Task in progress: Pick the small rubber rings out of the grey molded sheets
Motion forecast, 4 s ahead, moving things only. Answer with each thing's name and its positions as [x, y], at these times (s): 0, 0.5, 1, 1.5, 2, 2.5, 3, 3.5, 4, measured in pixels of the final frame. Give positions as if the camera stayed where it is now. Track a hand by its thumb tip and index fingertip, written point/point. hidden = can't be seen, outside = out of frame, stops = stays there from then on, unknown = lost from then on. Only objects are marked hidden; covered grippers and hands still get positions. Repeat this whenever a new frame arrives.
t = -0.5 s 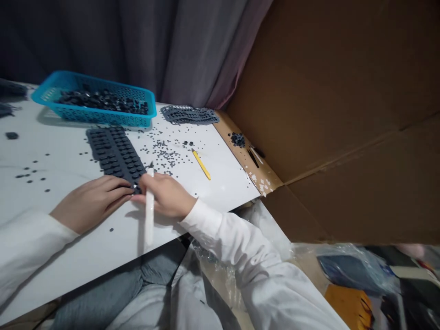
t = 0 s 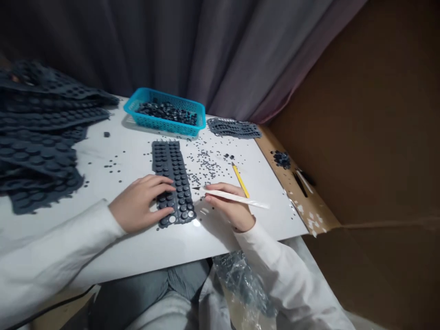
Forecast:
white pointed stick tool: [232, 197] [231, 219] [225, 230] [227, 212] [226, 230] [222, 236] [227, 226] [220, 232] [229, 212]
left hand: [173, 210]/[177, 193] [180, 217]/[188, 202] [191, 273]/[196, 239] [205, 256]/[204, 227] [201, 256]/[203, 229] stops
right hand: [203, 196]/[203, 189] [200, 215]/[198, 214] [201, 218]/[199, 219] [199, 209]/[198, 204] [196, 221]/[193, 219] [196, 217]/[191, 216] [197, 220]/[193, 218] [195, 218]/[191, 217] [201, 201]/[199, 202]

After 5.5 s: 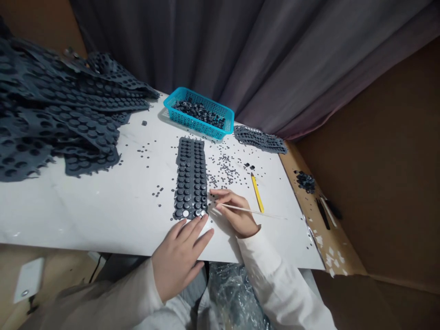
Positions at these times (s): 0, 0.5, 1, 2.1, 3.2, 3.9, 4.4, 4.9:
white pointed stick tool: [249, 211] [243, 204] [251, 190] [238, 207] [231, 205] [230, 207] [236, 190] [230, 198]
right hand: [217, 205]/[217, 205] [212, 209]/[211, 209] [217, 196]/[217, 197] [218, 187]/[213, 185] [213, 183]/[207, 183] [209, 188]/[204, 189] [210, 183]/[208, 182] [212, 176]/[206, 176]

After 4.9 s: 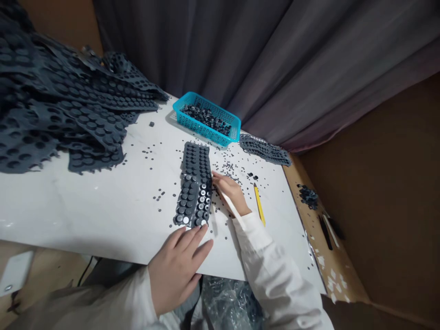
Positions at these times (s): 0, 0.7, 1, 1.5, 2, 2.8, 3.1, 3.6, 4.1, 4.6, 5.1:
white pointed stick tool: [232, 208] [241, 199] [238, 191] [232, 202] [232, 195] [232, 194] [235, 179] [227, 195] [236, 175] [237, 178] [233, 172]
left hand: [207, 272]/[214, 242] [209, 276]/[215, 242] [188, 278]/[211, 248] [188, 248]/[201, 246] [181, 248]/[199, 245] [185, 253]/[201, 247] [182, 255]/[202, 245] [179, 255]/[202, 246] [181, 258]/[201, 246] [180, 261]/[202, 246] [170, 261]/[202, 245]
right hand: [216, 184]/[210, 183] [215, 192]/[214, 191] [214, 183]/[212, 182] [212, 186]/[206, 185] [218, 174]/[213, 173] [212, 177]/[207, 178] [217, 170]/[214, 170] [213, 174]/[207, 172] [213, 168]/[211, 169] [220, 162]/[215, 162] [212, 165]/[210, 166]

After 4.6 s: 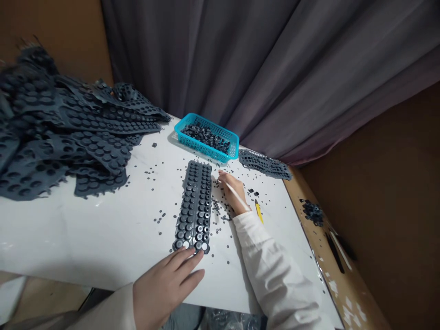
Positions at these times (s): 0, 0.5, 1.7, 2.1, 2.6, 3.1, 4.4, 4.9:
white pointed stick tool: [237, 196] [233, 190] [229, 194] [237, 183] [231, 184] [227, 191] [236, 177] [230, 189]
left hand: [180, 289]/[202, 272] [169, 289]/[202, 271] [185, 282]/[202, 272] [184, 281]/[203, 273] [189, 282]/[202, 272] [188, 284]/[202, 273] [180, 284]/[203, 272] [167, 290]/[202, 272]
right hand: [220, 180]/[215, 180] [212, 183]/[210, 184] [213, 181]/[210, 181] [221, 172]/[219, 170] [215, 177]/[214, 177] [215, 175]/[213, 176] [221, 168]/[218, 168] [218, 180]/[215, 177]

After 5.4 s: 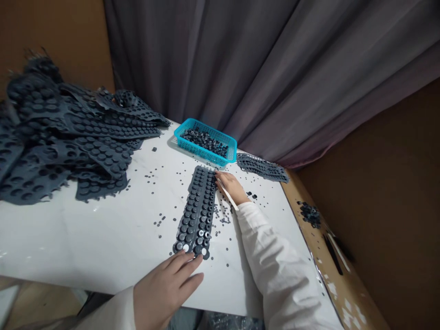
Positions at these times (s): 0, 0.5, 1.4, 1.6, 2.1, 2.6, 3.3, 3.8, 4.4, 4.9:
white pointed stick tool: [228, 195] [231, 190] [234, 188] [234, 188] [234, 188] [234, 190] [247, 188] [249, 237] [233, 317] outside
left hand: [167, 293]/[202, 275] [168, 293]/[202, 275] [169, 289]/[201, 274] [171, 289]/[202, 275] [182, 288]/[202, 276] [186, 287]/[203, 276] [182, 289]/[203, 276] [182, 286]/[199, 274] [179, 293]/[199, 273] [177, 292]/[198, 273]
right hand: [216, 182]/[213, 178] [219, 177]/[215, 171] [220, 181]/[217, 176] [220, 181]/[217, 177] [221, 182]/[217, 178] [220, 180]/[216, 175] [232, 176]/[229, 173] [219, 229]/[214, 227] [201, 274]/[195, 267] [201, 271]/[192, 266]

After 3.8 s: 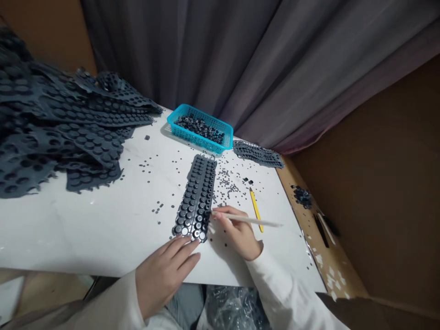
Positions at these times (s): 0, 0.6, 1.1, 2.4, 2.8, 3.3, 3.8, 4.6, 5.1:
white pointed stick tool: [246, 219] [232, 289] [226, 301] [242, 275] [235, 269] [226, 280] [234, 256] [234, 244] [239, 229]
right hand: [217, 213]/[212, 212] [202, 255]/[195, 248] [202, 252]/[193, 248] [218, 234]/[212, 226] [205, 243]/[202, 239] [205, 238]/[198, 230] [205, 234]/[201, 230] [206, 224]/[202, 221] [214, 209]/[209, 204]

